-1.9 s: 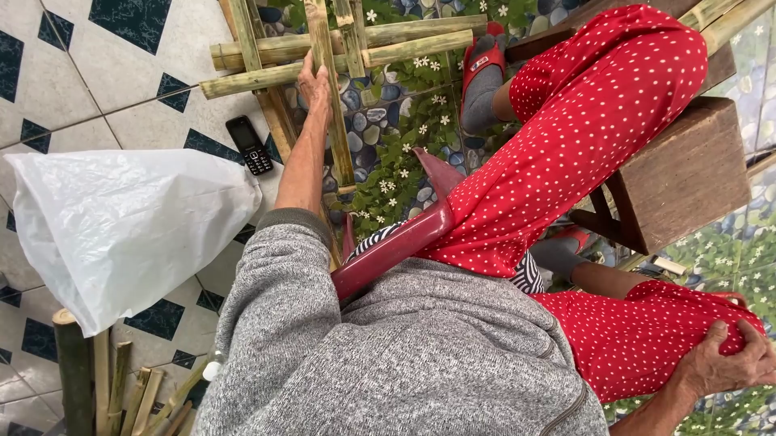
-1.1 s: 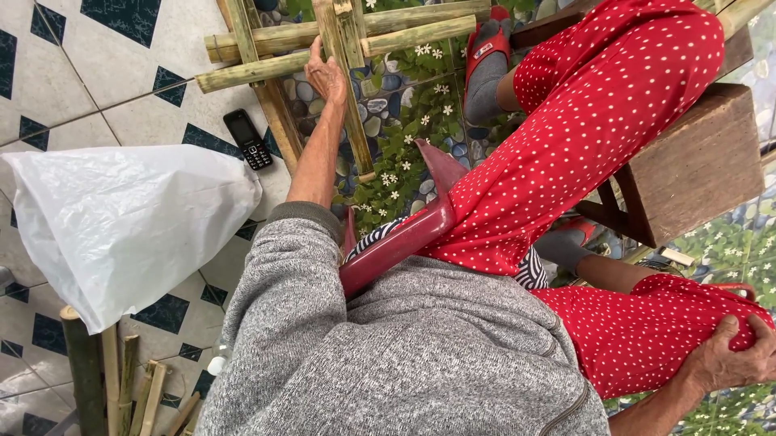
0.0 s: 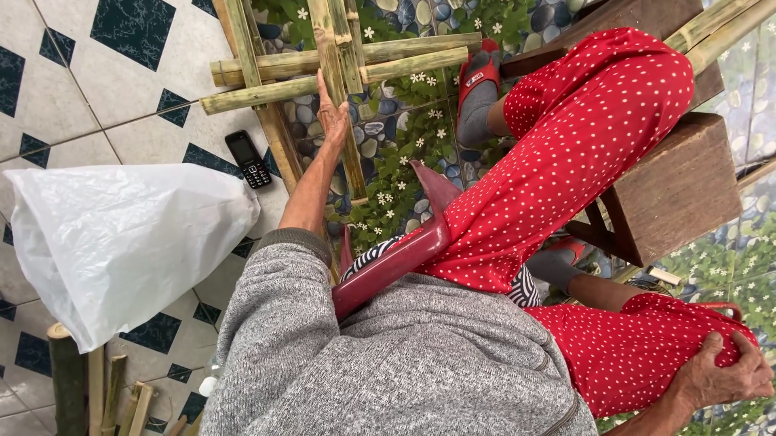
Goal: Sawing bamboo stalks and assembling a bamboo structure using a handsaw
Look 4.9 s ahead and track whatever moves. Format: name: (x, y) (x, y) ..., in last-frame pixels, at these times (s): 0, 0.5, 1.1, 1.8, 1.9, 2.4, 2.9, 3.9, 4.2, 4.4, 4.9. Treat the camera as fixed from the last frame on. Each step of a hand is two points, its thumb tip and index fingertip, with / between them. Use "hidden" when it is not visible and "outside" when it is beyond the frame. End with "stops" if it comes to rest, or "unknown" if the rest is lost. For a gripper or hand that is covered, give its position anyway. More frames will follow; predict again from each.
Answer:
long split bamboo slat: (325, 39) (327, 51) (326, 66) (335, 107) (338, 120) (338, 109) (331, 88) (377, 31) outside outside outside
left hand: (341, 97)/(317, 71) (341, 96)/(316, 67) (341, 97)/(315, 94) (344, 97)/(342, 96) (344, 99)/(341, 96) (346, 99)/(342, 97) (344, 100)/(320, 90) unknown
right hand: (716, 331)/(737, 335) (716, 331)/(734, 334) (711, 331)/(729, 331) (709, 325)/(724, 327) (708, 324)/(722, 325) (706, 328)/(724, 329) (704, 327)/(719, 327) (683, 249)/(698, 252) (644, 219)/(662, 219) (661, 240)/(677, 233) outside

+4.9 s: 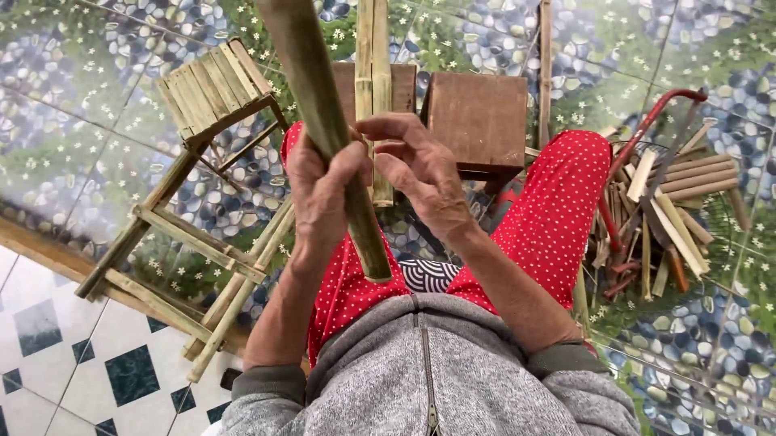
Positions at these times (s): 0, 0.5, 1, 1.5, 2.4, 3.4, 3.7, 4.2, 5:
long split bamboo slat: (309, 73) (345, 73) outside (335, 156) (350, 109) (337, 83) (347, 86) (273, 151) (340, 209)
left hand: (363, 147)/(353, 138) (379, 168)/(371, 152) (386, 167)/(381, 150) (355, 169)/(356, 150) (376, 177)/(369, 141) (390, 159)/(384, 122) (404, 175)/(403, 144) (408, 187)/(413, 164) (401, 248)/(404, 252)
right hand: (372, 162)/(363, 123) (376, 159)/(376, 135) (381, 165)/(384, 143) (369, 172)/(353, 144) (375, 173)/(376, 150) (391, 158)/(383, 136) (395, 163)/(391, 140) (405, 178)/(397, 166) (406, 228)/(403, 225)

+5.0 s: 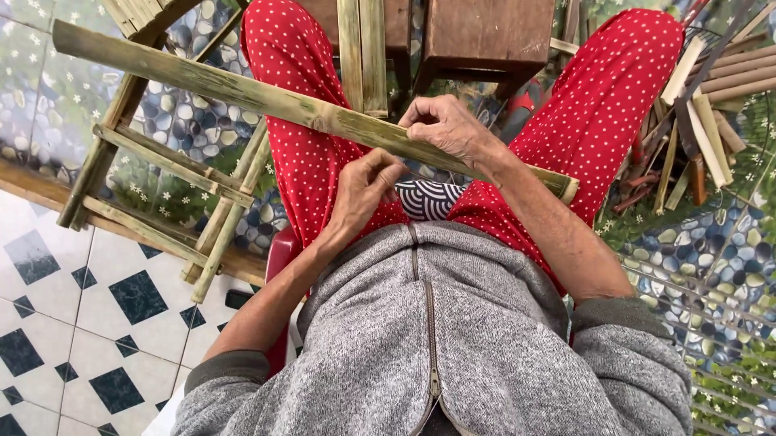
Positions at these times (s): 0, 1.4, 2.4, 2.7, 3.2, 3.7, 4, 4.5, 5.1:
long split bamboo slat: (321, 117) (134, 188) (211, 199) (215, 198) (217, 197) (220, 195) (213, 199) stops
left hand: (399, 165)/(403, 170) (169, 208)/(174, 205) (252, 219)/(250, 221) (256, 216)/(251, 219) (255, 214)/(257, 213) (264, 208)/(261, 211) stops
right hand: (406, 140)/(401, 136) (523, 109)/(523, 89) (485, 142)/(481, 132) stops

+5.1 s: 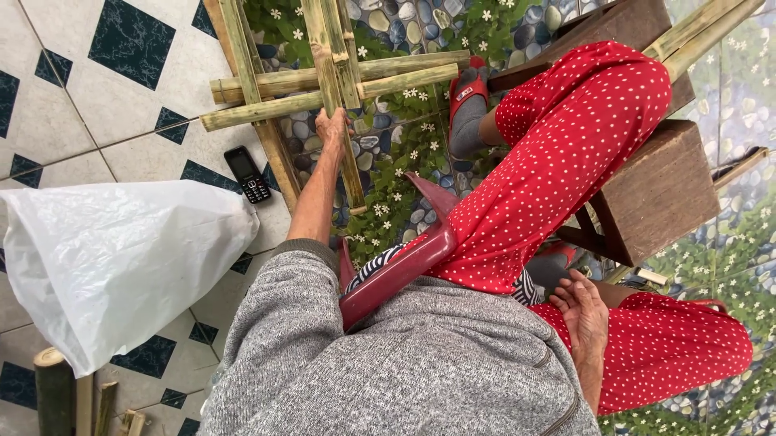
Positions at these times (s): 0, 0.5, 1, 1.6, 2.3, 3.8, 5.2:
long split bamboo slat: (323, 56) (324, 57) (324, 59) (323, 59) (324, 58) outside outside
left hand: (346, 115)/(348, 119) (342, 114)/(325, 108) (342, 114)/(321, 109) (344, 112)/(346, 116) (344, 112)/(344, 112) outside (749, 194)/(763, 142)
right hand: (579, 286)/(575, 272) (579, 283)/(572, 273) (578, 284)/(572, 273) (576, 286)/(574, 273) (576, 283)/(573, 271) outside outside

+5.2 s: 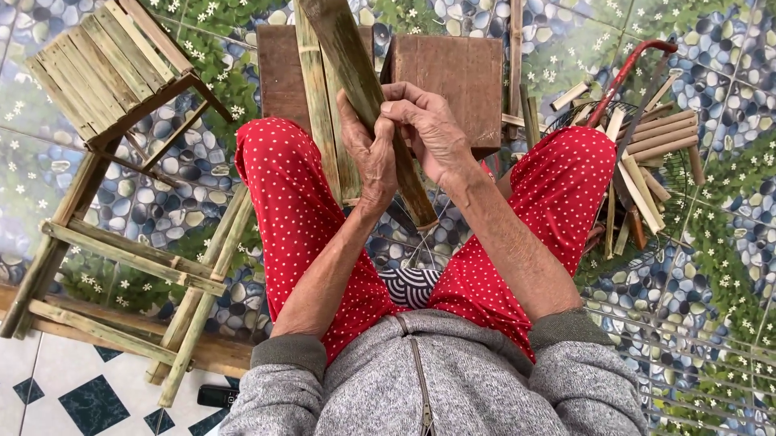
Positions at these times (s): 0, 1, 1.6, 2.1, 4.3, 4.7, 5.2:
long split bamboo slat: (346, 55) (351, 41) (337, 64) (304, 62) (290, 79) (375, 73) (395, 82)
pair of pale bamboo slats: (323, 97) (323, 97) (323, 97) (323, 97) (664, 115) (652, 178) (646, 315)
left hand: (392, 113)/(352, 84) (400, 72)/(396, 52) (362, 61)/(354, 64) (347, 50)/(347, 45) (335, 47)/(326, 71) (343, 82)/(342, 93) unknown
right hand: (380, 108)/(376, 98) (416, 70)/(415, 64) (387, 53)/(380, 54) (378, 128)/(384, 127) (637, 215)/(633, 212) (580, 252)/(585, 250) (564, 337)/(566, 341)

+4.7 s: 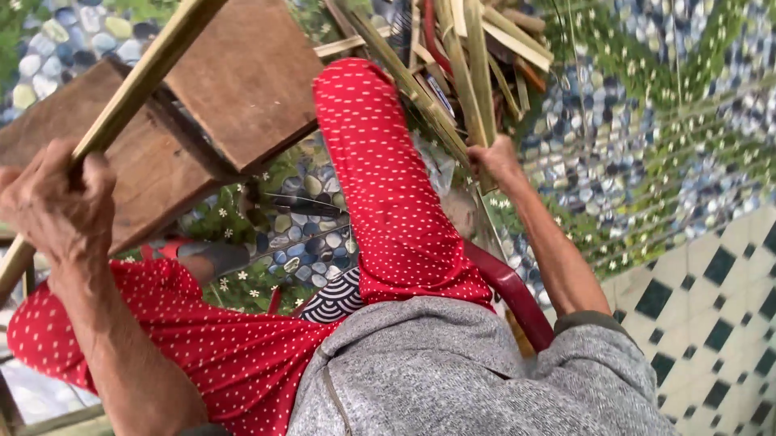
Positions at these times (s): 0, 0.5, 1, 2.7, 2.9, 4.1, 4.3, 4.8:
long split bamboo slat: (109, 127) (153, 113) (188, 101) (156, 174) (195, 139) (292, 58) stops
pair of pale bamboo slats: (467, 61) (550, 173) (549, 207) hidden hidden hidden hidden hidden
right hand: (467, 152)/(472, 145) (505, 223)/(510, 224) (505, 268)/(506, 268) (290, 61)/(296, 75) (247, 94)/(239, 86) (323, 34)/(328, 33) (323, 36)/(328, 37) (317, 41)/(320, 43)

